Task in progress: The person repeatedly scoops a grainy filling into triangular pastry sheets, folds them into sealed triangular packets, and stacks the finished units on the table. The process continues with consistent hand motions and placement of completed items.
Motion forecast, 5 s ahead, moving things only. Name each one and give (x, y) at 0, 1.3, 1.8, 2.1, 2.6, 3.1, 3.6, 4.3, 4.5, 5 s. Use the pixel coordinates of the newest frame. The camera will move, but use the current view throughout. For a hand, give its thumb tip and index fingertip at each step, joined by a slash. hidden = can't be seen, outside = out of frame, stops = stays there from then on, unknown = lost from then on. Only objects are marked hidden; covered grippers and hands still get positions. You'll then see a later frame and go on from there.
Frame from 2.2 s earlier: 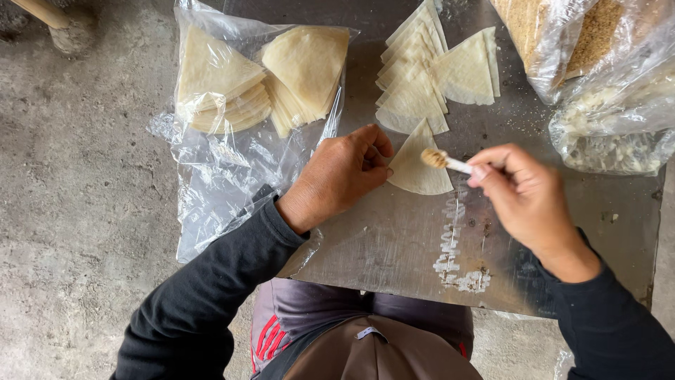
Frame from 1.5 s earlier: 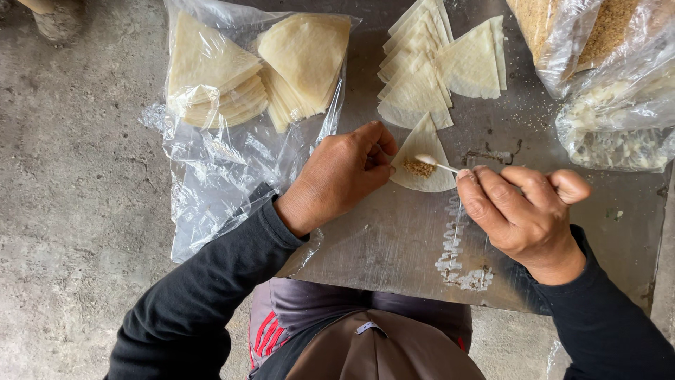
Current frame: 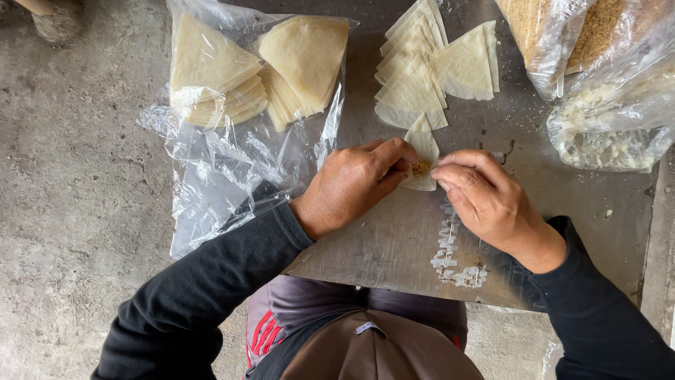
triangular pastry sheet: (421, 158) (423, 152) (424, 152) (425, 153) (426, 158) (428, 155) (424, 161) (420, 154) (422, 149) (420, 141)
left hand: (404, 173)/(406, 158) (397, 188)/(413, 174) (409, 187)/(418, 166) (409, 196)/(418, 171) (415, 166)/(416, 152) (417, 175)/(411, 158) (410, 174)/(406, 161) (408, 167)/(399, 157) (409, 156)/(402, 149) (405, 146)/(403, 132)
right hand: (442, 182)/(439, 169) (427, 192)/(426, 174) (428, 191)/(429, 174) (430, 186)/(430, 174) (437, 174)/(440, 162) (427, 180)/(431, 172) (423, 186)/(427, 178) (426, 171)/(428, 161) (429, 173)/(431, 154) (431, 158)/(431, 137)

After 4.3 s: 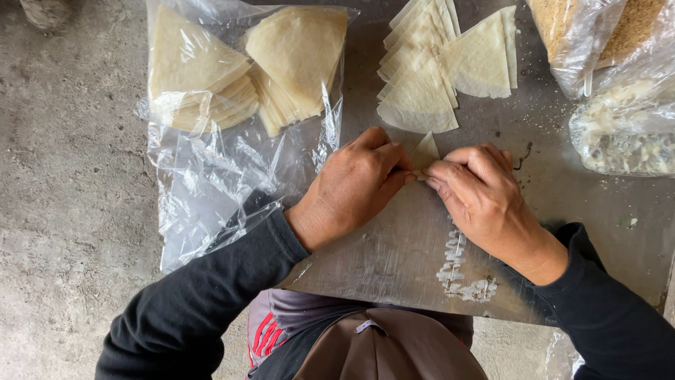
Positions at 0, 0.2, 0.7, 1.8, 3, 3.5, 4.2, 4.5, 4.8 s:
triangular pastry sheet: (423, 163) (425, 156) (423, 145) (425, 142) (422, 147) (445, 152) hidden hidden hidden
left hand: (409, 178)/(400, 166) (411, 166)/(403, 158) (406, 155)/(404, 139) (397, 156)/(409, 131) (393, 162)/(407, 130) (388, 145)/(407, 108) (370, 138)/(386, 107) (380, 142)/(388, 125) (384, 135)/(396, 116)
right hand: (429, 181)/(431, 171) (433, 183)/(435, 163) (434, 166)/(435, 144) (435, 164)/(436, 142) (429, 173)/(429, 139) (446, 158)/(457, 134) (510, 228)/(528, 206) (535, 278)/(556, 255) (519, 245)/(538, 222)

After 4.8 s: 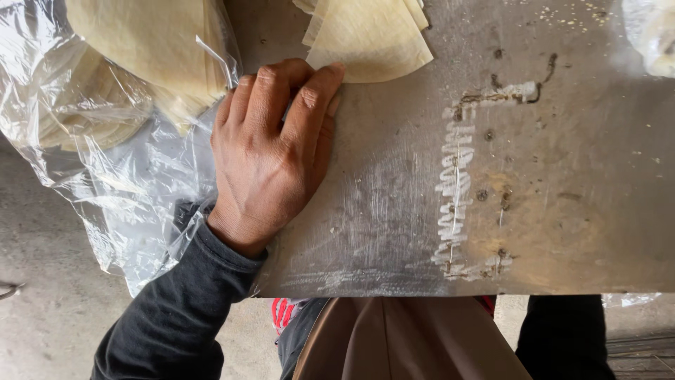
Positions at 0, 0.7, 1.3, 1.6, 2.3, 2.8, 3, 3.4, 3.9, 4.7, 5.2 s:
small white plastic spoon: hidden outside outside hidden hidden hidden hidden outside outside outside (440, 135)
triangular pastry sheet: outside outside outside outside (395, 112) (389, 128) (394, 132) (388, 135) (386, 137) (392, 136) (393, 133)
left hand: (327, 98)/(329, 72) (322, 93)/(326, 44) (307, 98)/(312, 54) (309, 97)/(316, 59) (342, 146)/(332, 89) (345, 162)/(340, 134) (348, 165)/(340, 133) (339, 164)/(328, 138) (335, 165)/(324, 138) (339, 168)/(330, 145) (340, 160)/(330, 134)
right hand: (540, 189)/(566, 155) (547, 167)/(573, 108) outside outside (401, 164)/(392, 150) (567, 36)/(567, 10) outside outside outside outside (491, 143)/(480, 126)

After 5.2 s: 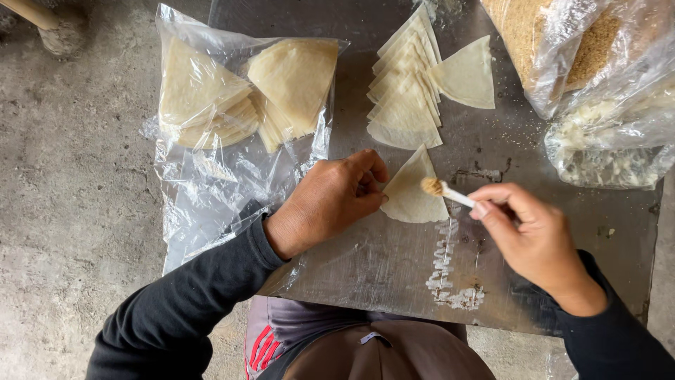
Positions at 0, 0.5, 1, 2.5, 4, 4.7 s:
small white plastic spoon: (451, 194) (430, 204) (630, 124) (598, 107) stops
left hand: (381, 198)/(378, 180) (379, 197)/(380, 180) (382, 193)/(378, 178) (397, 221)/(396, 209) (400, 230)/(411, 211) (404, 222)/(408, 205)
right hand: (480, 211)/(474, 198) (454, 226)/(451, 214) (653, 183)/(639, 172) (426, 225)/(427, 213) (416, 234)/(418, 216) (433, 220)/(428, 211)

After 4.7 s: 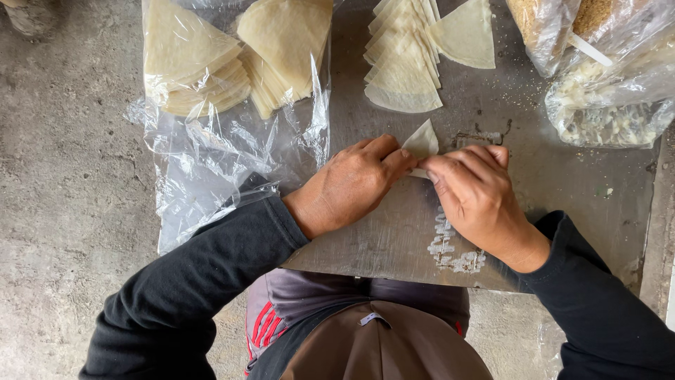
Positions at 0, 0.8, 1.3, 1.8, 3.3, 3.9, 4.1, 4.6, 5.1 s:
triangular pastry sheet: (421, 154) (422, 151) (421, 149) (421, 145) (422, 146) (440, 140) (523, 256) hidden hidden
left hand: (404, 173)/(407, 157) (405, 167)/(402, 156) (407, 159)/(401, 147) (409, 153)/(402, 141) (395, 150)/(408, 127) (405, 145)/(412, 120) (391, 140)/(402, 116) (393, 134)/(396, 124) (370, 115)/(362, 92)
right hand: (431, 172)/(427, 163) (422, 177)/(430, 162) (419, 170)/(424, 154) (424, 165)/(425, 150) (428, 170)/(434, 136) (446, 150)/(453, 139) (539, 278)/(545, 261) (541, 289)/(545, 292) outside

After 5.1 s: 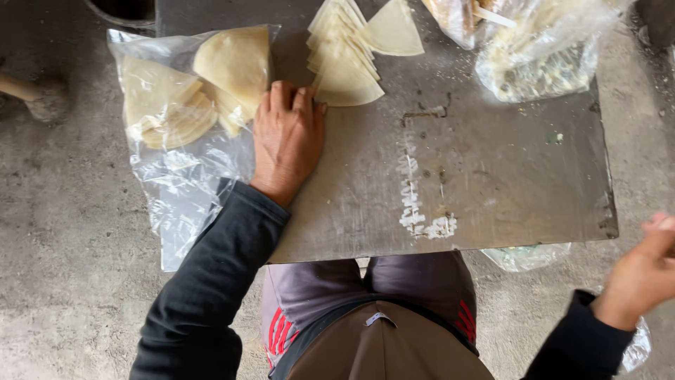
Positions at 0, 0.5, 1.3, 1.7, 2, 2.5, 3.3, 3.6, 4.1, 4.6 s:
small white plastic spoon: (495, 18) (495, 18) (495, 18) (495, 18) (492, 18) outside (494, 12) (512, 13) (382, 131) (378, 137)
triangular pastry sheet: (394, 32) (384, 25) (364, 119) (370, 128) (370, 130) (370, 132) (369, 134) stops
left hand: (320, 106)/(309, 89) (315, 101)/(301, 93) (330, 109)/(325, 102) (341, 135)/(331, 114) (343, 137)/(334, 118) (344, 140)/(335, 122) (341, 141)/(333, 126) (340, 147)/(333, 129) (336, 148)/(331, 130) (336, 150)/(333, 131)
right hand: (659, 224)/(659, 210) (373, 65)/(372, 42) (360, 150)/(354, 138) (408, 96)/(405, 89) (496, 25)/(500, 14) (516, 2)/outside (513, 17)/(511, 11) (533, 26)/(530, 23) (398, 131)/(397, 124) (397, 143)/(390, 139)

